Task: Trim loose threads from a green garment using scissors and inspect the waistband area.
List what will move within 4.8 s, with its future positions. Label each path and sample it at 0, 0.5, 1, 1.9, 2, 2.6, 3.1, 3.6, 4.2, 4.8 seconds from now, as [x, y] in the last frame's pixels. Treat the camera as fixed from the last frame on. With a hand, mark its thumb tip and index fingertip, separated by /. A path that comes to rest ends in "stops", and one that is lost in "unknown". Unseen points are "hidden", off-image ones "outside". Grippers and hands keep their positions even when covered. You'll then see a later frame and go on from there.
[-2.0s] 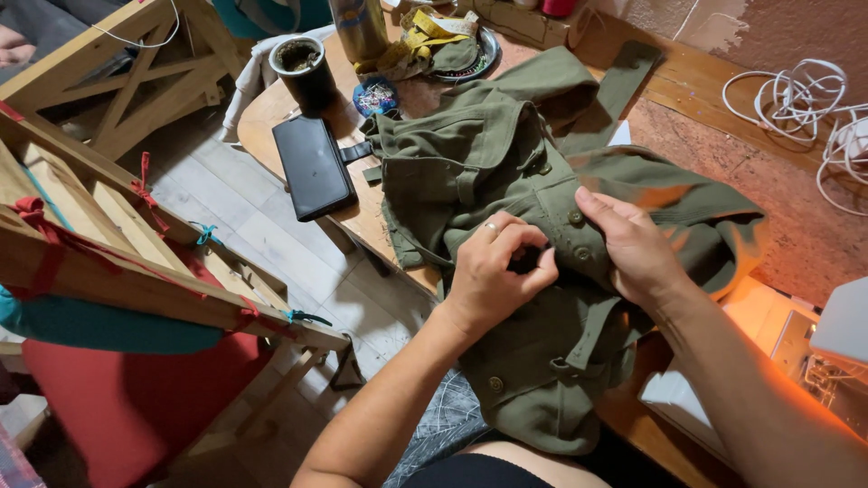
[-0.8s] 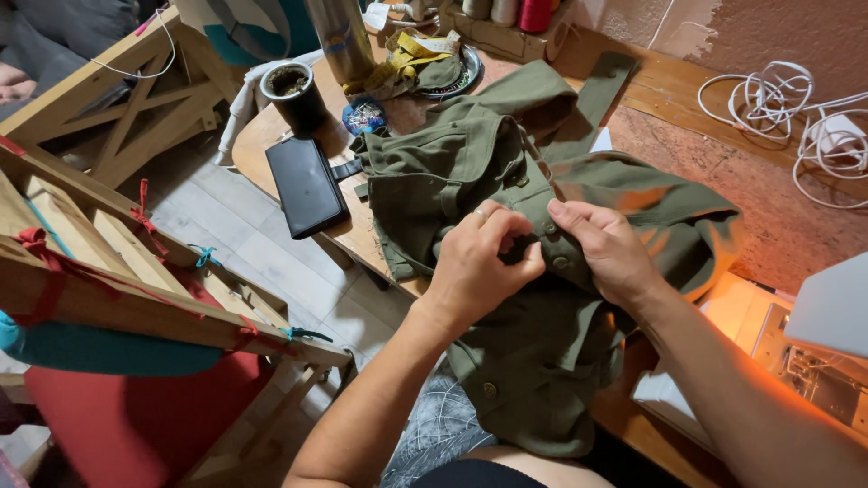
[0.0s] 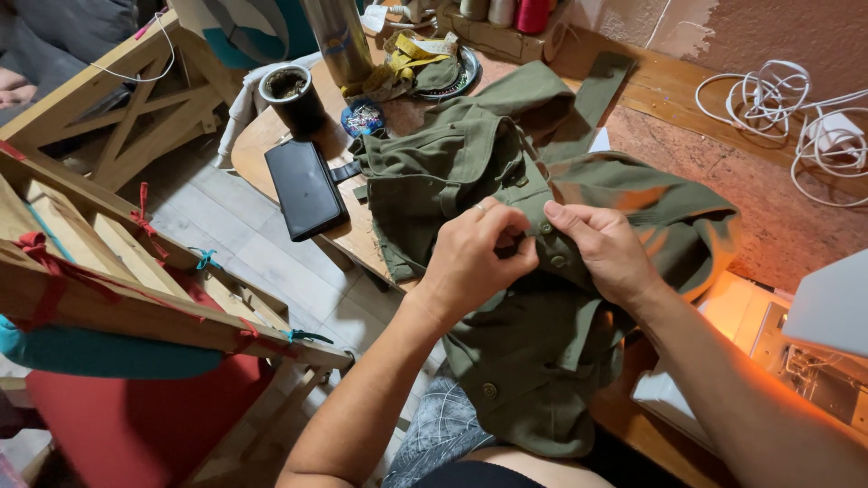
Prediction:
left hand: [530, 238]/[524, 228] [529, 259]/[522, 254] [539, 251]/[533, 244] [515, 234]/[510, 231] [517, 234]/[511, 228] [516, 261]/[510, 258] [532, 255]/[524, 253] [530, 255]/[527, 254] [520, 253]/[520, 250] [527, 252]/[525, 248]
right hand: [551, 211]/[544, 229] [553, 212]/[545, 227] [553, 211]/[543, 223] [539, 215]/[528, 219] [542, 215]/[531, 220] [546, 212]/[536, 221] [546, 214]/[538, 222] [543, 217]/[541, 241] [542, 215]/[537, 236] [539, 216]/[541, 242]

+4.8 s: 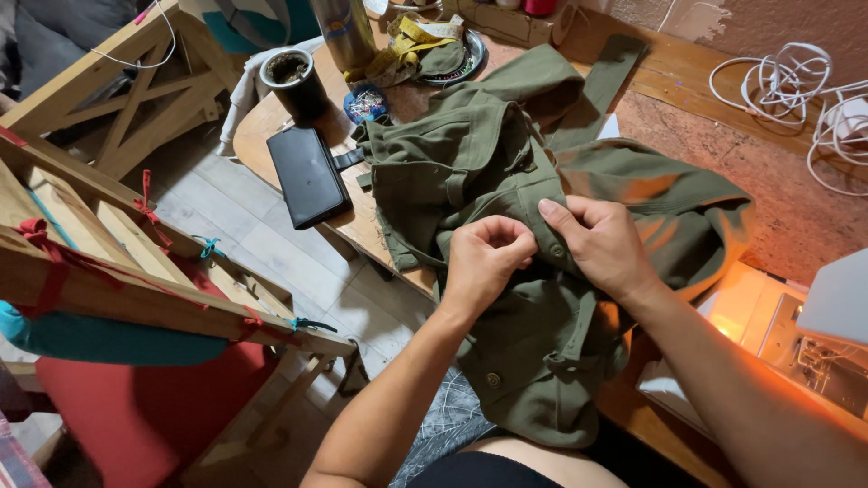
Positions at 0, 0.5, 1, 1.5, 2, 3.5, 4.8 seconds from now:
left hand: [534, 241]/[532, 237] [525, 246]/[527, 242] [540, 243]/[537, 241] [522, 235]/[523, 231] [530, 234]/[529, 231] [512, 233]/[514, 232] [520, 254]/[520, 254]

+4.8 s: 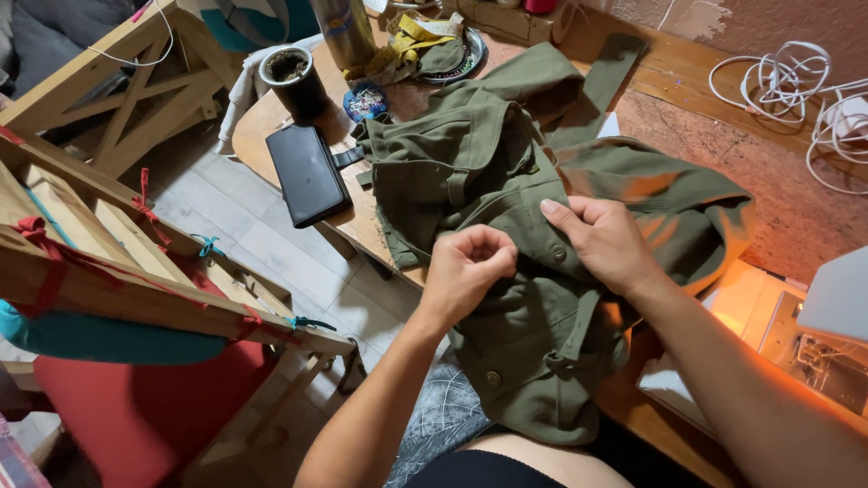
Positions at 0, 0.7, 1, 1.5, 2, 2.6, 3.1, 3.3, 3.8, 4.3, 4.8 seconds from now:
olive green trousers: [540, 239] [542, 238] [543, 237] [547, 236] [542, 237] [544, 238] [535, 237] [530, 237] [531, 239] [528, 221] [516, 247]
left hand: [517, 251]/[517, 250] [539, 267]/[534, 265] [548, 266]/[543, 264] [531, 252]/[529, 251] [509, 230]/[505, 223] [500, 267]/[491, 263] [354, 329]/[351, 323] [356, 343]/[361, 309] [433, 222]/[412, 223] [344, 116]/[350, 81] [350, 253]/[347, 246]
right hand: [547, 208]/[548, 231] [549, 203]/[544, 215] [549, 197]/[542, 207] [550, 198]/[545, 211] [546, 193]/[531, 203] [550, 195]/[535, 203] [537, 199]/[528, 205] [529, 204]/[525, 205] [520, 226]/[525, 204] [590, 206]/[576, 185] [586, 209]/[577, 211]

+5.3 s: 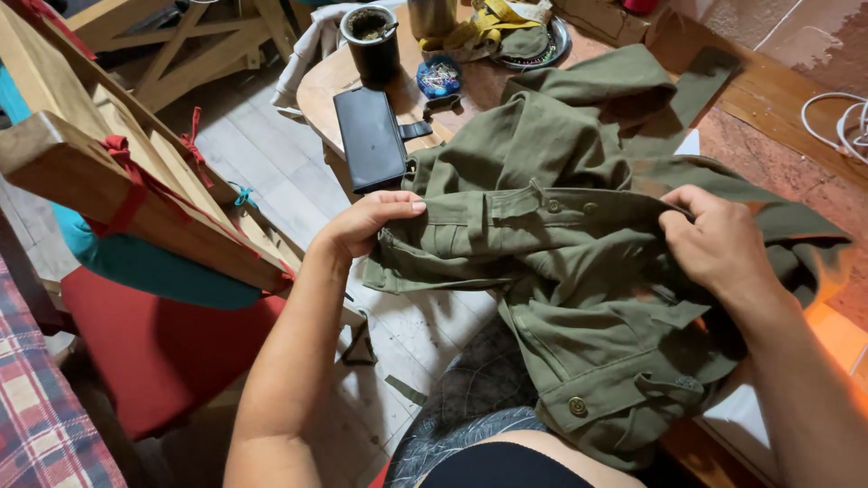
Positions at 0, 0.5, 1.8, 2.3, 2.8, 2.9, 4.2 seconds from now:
olive green trousers: [594, 248] [585, 242] [597, 243] [594, 241] [603, 245] [604, 245] [615, 239]
left hand: [423, 210]/[421, 215] [420, 209]/[413, 215] [492, 267]/[488, 255] [527, 261]/[514, 214] [532, 257]/[519, 228] [532, 252]/[520, 230] [543, 232]/[542, 232]
right hand: [671, 218]/[661, 214] [617, 235]/[645, 216] [552, 274]/[559, 273] [550, 256]/[541, 234] [548, 251]/[544, 217] [547, 250]/[543, 220] [555, 238]/[557, 236]

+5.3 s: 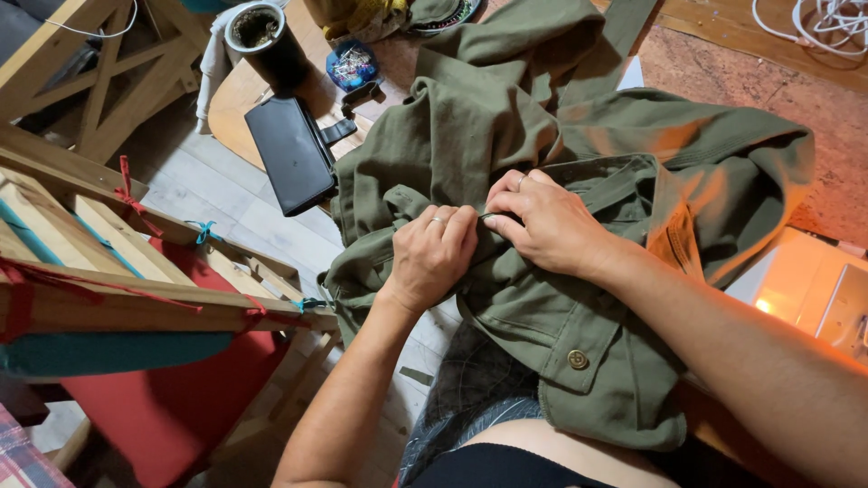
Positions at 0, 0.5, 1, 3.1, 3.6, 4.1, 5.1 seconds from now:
left hand: [473, 217]/[469, 215] [460, 218]/[464, 222] [446, 211]/[458, 213] [462, 277]/[447, 274] [467, 231]/[457, 227] [473, 229]/[466, 225] [480, 233]/[477, 230]

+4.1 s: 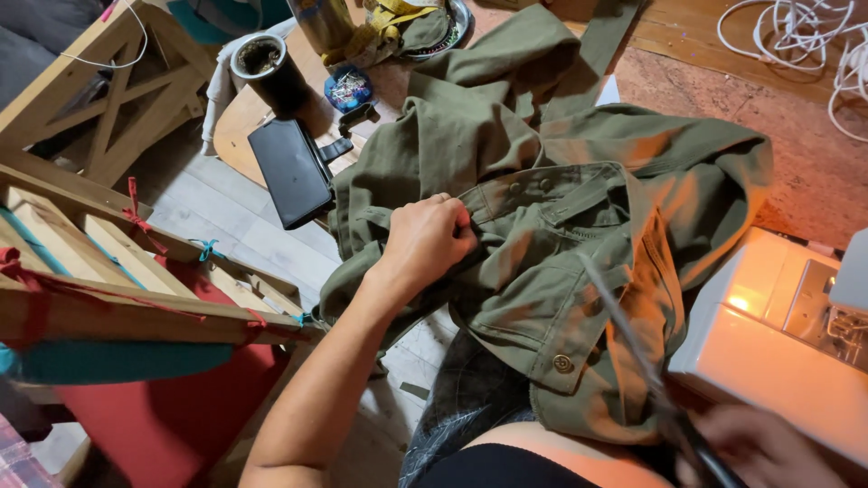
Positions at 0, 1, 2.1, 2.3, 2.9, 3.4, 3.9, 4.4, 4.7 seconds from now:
black-handled scissors: hidden [551, 319] [533, 311] [530, 311] [535, 318] [518, 325] [516, 327] [492, 339] [489, 336]
left hand: [465, 234]/[458, 231] [470, 237]/[467, 234] [454, 229]/[462, 229] [451, 233]/[459, 228] [417, 235]/[425, 233] [334, 258]/[344, 253] [394, 272]/[378, 260] [383, 267]/[367, 288] [378, 266]/[363, 287]

